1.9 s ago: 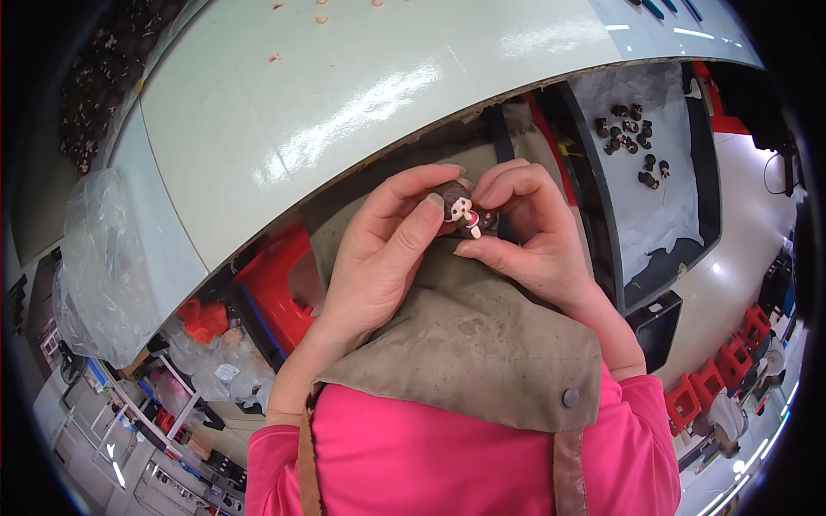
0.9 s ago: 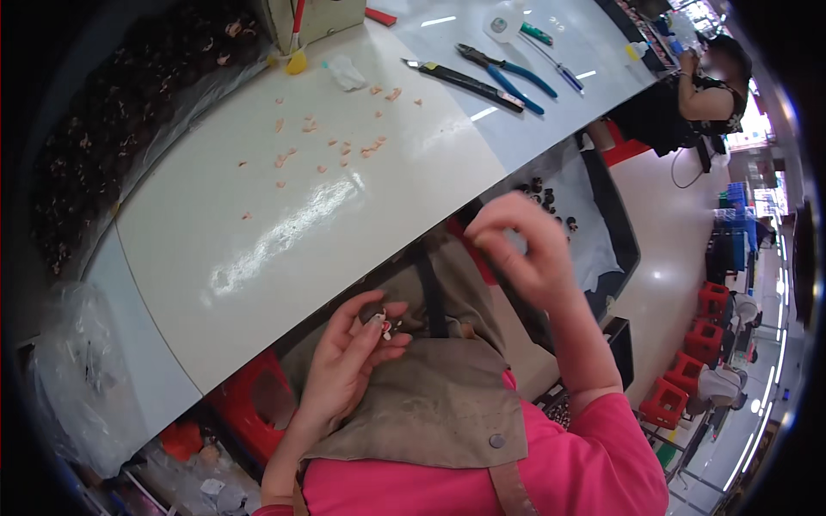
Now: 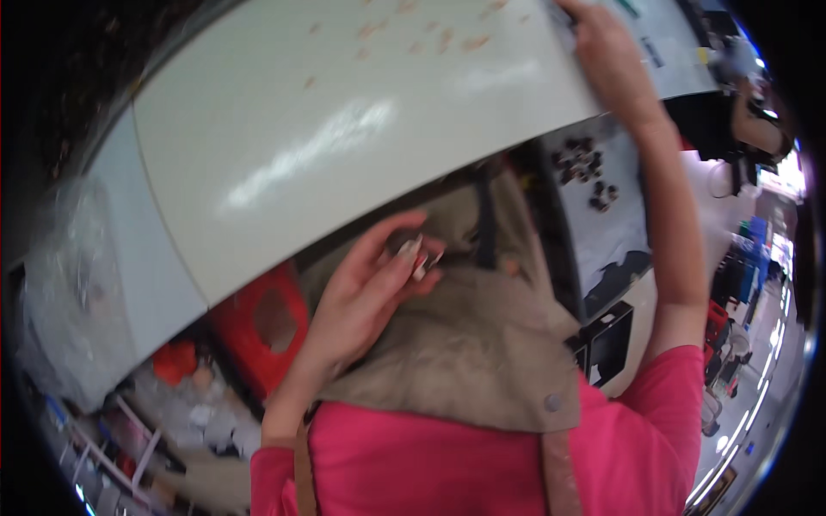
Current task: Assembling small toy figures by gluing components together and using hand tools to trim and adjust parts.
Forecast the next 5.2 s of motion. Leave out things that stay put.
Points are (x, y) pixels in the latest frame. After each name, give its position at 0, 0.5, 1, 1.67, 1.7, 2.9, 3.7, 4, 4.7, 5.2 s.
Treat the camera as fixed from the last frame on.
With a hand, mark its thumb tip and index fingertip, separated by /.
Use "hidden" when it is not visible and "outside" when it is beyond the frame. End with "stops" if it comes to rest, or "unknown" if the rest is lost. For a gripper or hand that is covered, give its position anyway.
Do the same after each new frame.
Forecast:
small brown toy figure with red bib: (412, 252) (391, 240) (400, 244) (422, 254) (421, 255) (438, 266) (431, 256) (426, 249) (453, 262) (452, 271)
black utility knife: (568, 15) (631, 183) (587, 234) (580, 252) (579, 259) (546, 302) (549, 274) (547, 266) (569, 268) (576, 275)
left hand: (404, 254)/(413, 216) (373, 239)/(408, 205) (385, 249)/(422, 213) (407, 254)/(412, 219) (407, 256)/(411, 219) (436, 278)/(432, 230) (437, 274)/(419, 229) (433, 266)/(410, 227) (443, 285)/(437, 245) (441, 286)/(444, 229)
right hand: (581, 24)/outside (649, 172)/(624, 125) (598, 223)/(579, 217) (630, 278)/(587, 237) (641, 287)/(591, 262) (533, 318)/(523, 308) (526, 239)/(514, 279) (531, 230)/(515, 262) (537, 248)/(530, 266) (552, 265)/(546, 272)

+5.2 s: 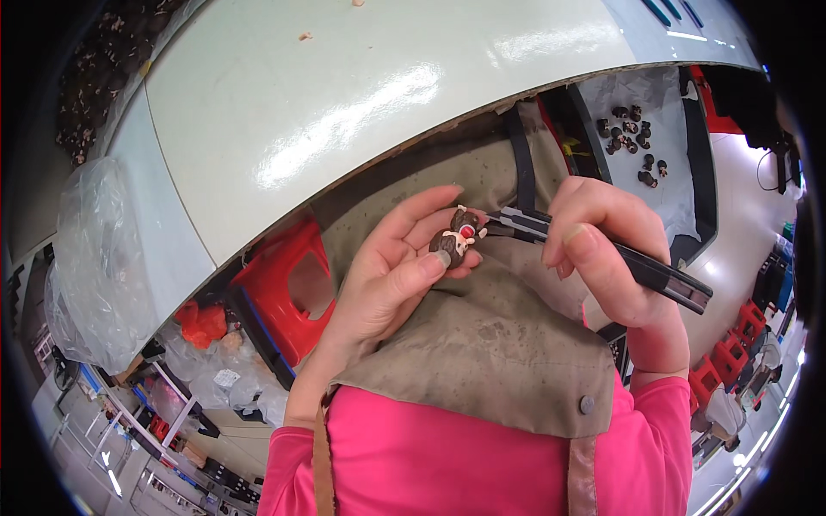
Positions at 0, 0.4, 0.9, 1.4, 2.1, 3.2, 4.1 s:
black utility knife: (596, 254) (591, 259) (595, 254) (578, 237) (584, 258) (564, 270) (569, 249)
left hand: (437, 257)/(451, 192) (434, 257)/(455, 196) (443, 262)/(459, 200) (429, 240)/(453, 192) (426, 254)/(452, 200) (432, 264)/(447, 204) (448, 254)/(455, 198)
right hand: (567, 239)/(563, 248) (549, 248)/(550, 254) (541, 225)/(546, 251) (551, 184)/(540, 235) (551, 227)/(545, 250) (519, 243)/(527, 263) (525, 207)/(531, 244)

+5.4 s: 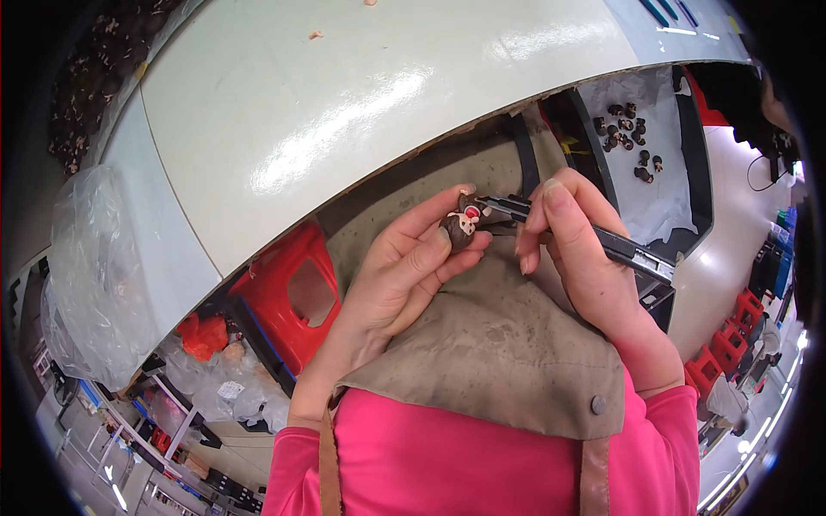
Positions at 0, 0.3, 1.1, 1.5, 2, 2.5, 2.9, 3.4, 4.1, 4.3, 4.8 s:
small brown toy figure with red bib: (465, 221) (464, 218) (478, 229) (498, 244) (523, 237) (511, 237) (493, 241) (472, 237) (471, 225) (472, 220) (479, 237)
black utility knife: (577, 233) (576, 232) (574, 227) (675, 255) (658, 269) (642, 270) (619, 271) (596, 236) (592, 240) (590, 232) (592, 251)
left hand: (438, 232)/(460, 188) (436, 229)/(460, 187) (449, 236)/(476, 194) (459, 227)/(502, 211) (487, 213)/(533, 210) (474, 213)/(524, 210) (456, 221)/(506, 216) (436, 220)/(486, 214) (436, 219)/(478, 194) (438, 229)/(471, 187) (454, 228)/(473, 195)
right hand: (549, 188)/(541, 226) (550, 188)/(538, 222) (586, 181)/(562, 216) (718, 243)/(660, 255) (635, 277)/(621, 276) (600, 269)/(606, 271) (565, 267)/(580, 267) (563, 188)/(564, 250) (566, 191)/(557, 239) (572, 185)/(558, 227) (553, 219)/(553, 244)

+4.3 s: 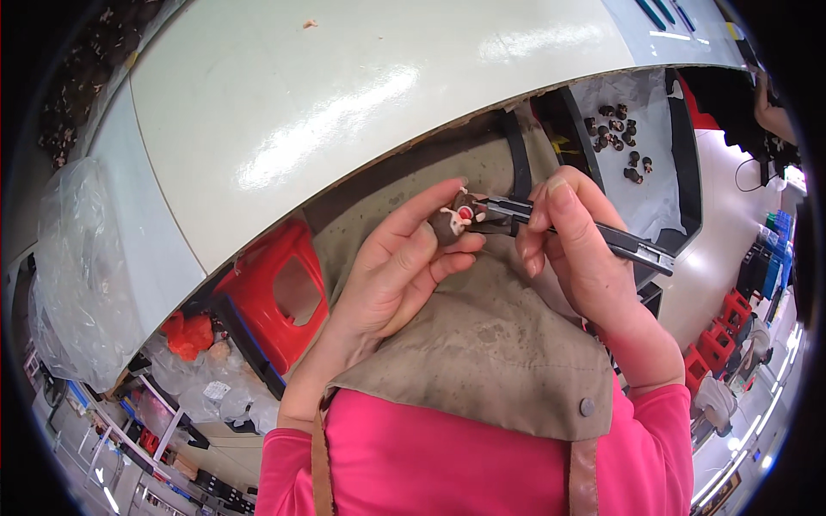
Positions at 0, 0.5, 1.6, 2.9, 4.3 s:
small brown toy figure with red bib: (456, 218) (462, 236) (474, 221) (475, 217) (450, 233)
black utility knife: (577, 231) (579, 250) (576, 227) (586, 239) (537, 235)
left hand: (420, 227)/(455, 185) (436, 227)/(457, 193) (452, 205)/(474, 186) (447, 202)/(476, 184) (423, 215)/(456, 199)
right hand: (559, 183)/(544, 225) (539, 217)/(539, 243) (548, 182)/(537, 222) (572, 200)/(552, 224) (524, 190)/(511, 231)

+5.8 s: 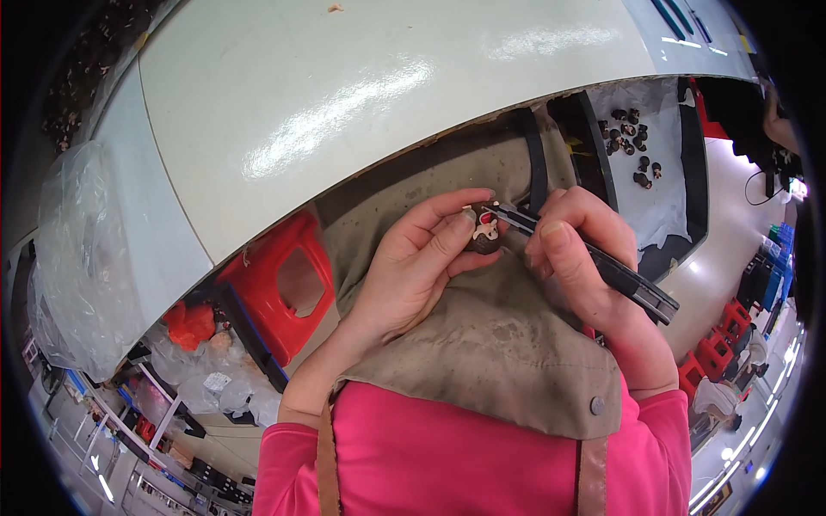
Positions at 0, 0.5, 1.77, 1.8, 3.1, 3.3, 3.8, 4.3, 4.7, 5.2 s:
small brown toy figure with red bib: (484, 228) (474, 231) (479, 209) (478, 210) (473, 210) (472, 210) (470, 209) (468, 208) (460, 204) (456, 205)
black utility knife: (585, 255) (572, 245) (576, 230) (576, 233) (549, 216) (551, 231) (543, 216) (545, 215) (550, 215) (550, 242)
left hand: (461, 213)/(484, 192) (455, 221)/(474, 194) (448, 196)/(476, 178) (446, 195)/(475, 177) (437, 200)/(475, 178) unknown
right hand: (545, 227)/(550, 249) (532, 196)/(533, 240) (557, 181)/(540, 222) (558, 182)/(541, 224) (540, 176)/(523, 214) (540, 205)/(522, 228) (535, 178)/(516, 215) (548, 167)/(520, 213) (558, 172)/(526, 212) (528, 228)/(513, 239)

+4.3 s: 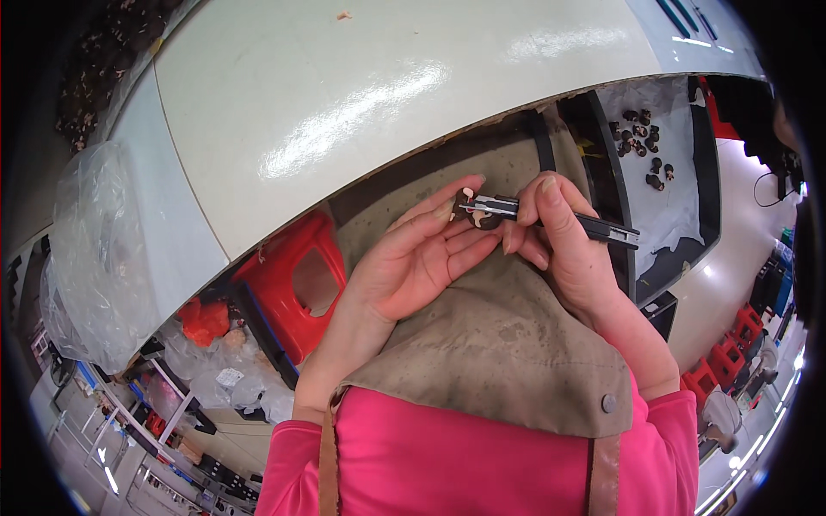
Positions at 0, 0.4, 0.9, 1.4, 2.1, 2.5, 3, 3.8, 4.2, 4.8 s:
small brown toy figure with red bib: (476, 210) (468, 206) (463, 207) (463, 208) (508, 241) (513, 266) (550, 315) (555, 231) (551, 216) (508, 222)
black utility knife: (551, 218) (556, 218) (554, 245) (551, 246) (638, 305) (643, 332) (667, 409) (690, 297) (643, 266) (600, 265)
left hand: (439, 208)/(475, 178) (429, 207)/(464, 174) (429, 206)/(468, 175) (429, 199)/(471, 179) (478, 217)/(522, 212) (480, 241)/(527, 238) (522, 282)/(572, 286) (532, 210)/(567, 201) (527, 196)/(553, 186) (484, 204)/(514, 194)
right hand: (554, 170)/(527, 216) (563, 174)/(532, 215) (530, 230)/(517, 242) (511, 232)/(511, 239) (597, 295)/(592, 285) (605, 340)/(604, 325) (637, 423)/(631, 401) (669, 294)/(657, 282) (601, 261)/(606, 255) (552, 265)/(563, 257)

